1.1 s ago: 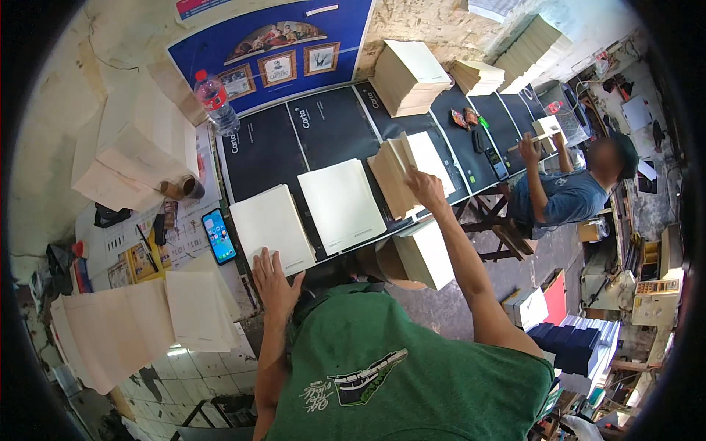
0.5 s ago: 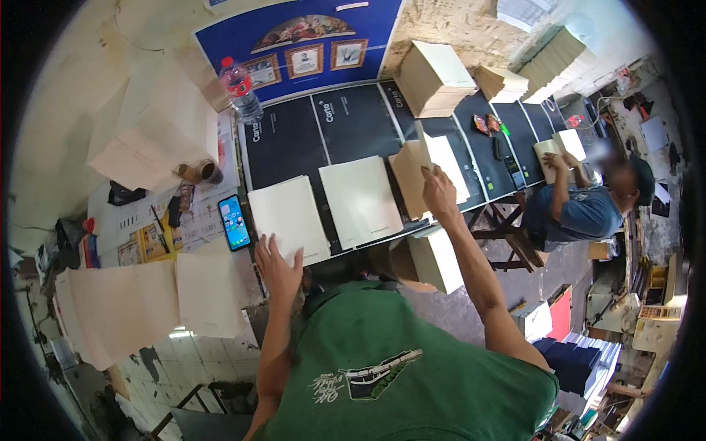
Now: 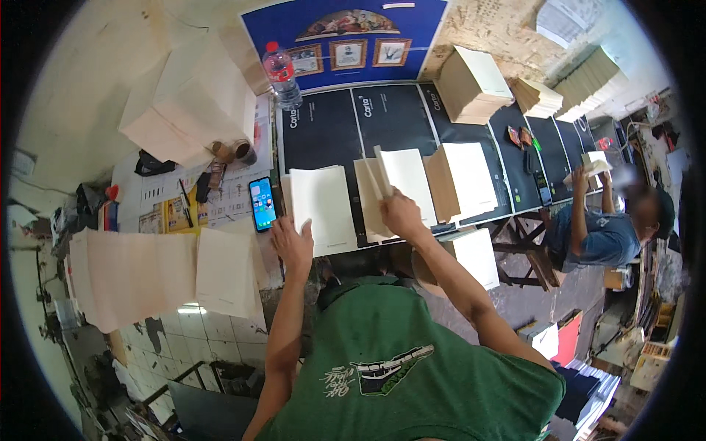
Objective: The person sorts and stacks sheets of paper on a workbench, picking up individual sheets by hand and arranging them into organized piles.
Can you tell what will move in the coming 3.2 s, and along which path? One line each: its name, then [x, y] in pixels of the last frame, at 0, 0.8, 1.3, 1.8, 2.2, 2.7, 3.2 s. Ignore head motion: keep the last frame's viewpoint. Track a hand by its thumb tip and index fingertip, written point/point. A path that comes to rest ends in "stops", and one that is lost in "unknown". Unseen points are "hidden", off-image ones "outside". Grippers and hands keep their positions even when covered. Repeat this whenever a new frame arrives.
thin bundle of folded cream sheets: [383, 179] [340, 213] [230, 256] hidden hidden hidden hidden
thick uneven stack of cream sheets: [228, 271] [228, 271] [228, 271] [233, 274] [246, 264] [247, 263] [256, 280]
left hand: [308, 224]/[286, 216] [323, 222]/[308, 212] [213, 252]/[204, 247] [209, 267]/[201, 273] [223, 266]/[219, 260] [216, 254]/[217, 252] [232, 294]/[247, 289]
right hand: [379, 207]/[388, 206] [360, 209]/[354, 197] [363, 241]/[353, 218] [274, 292]/[276, 276] [250, 269]/[267, 257] [251, 257]/[263, 251] [245, 273]/[253, 264]

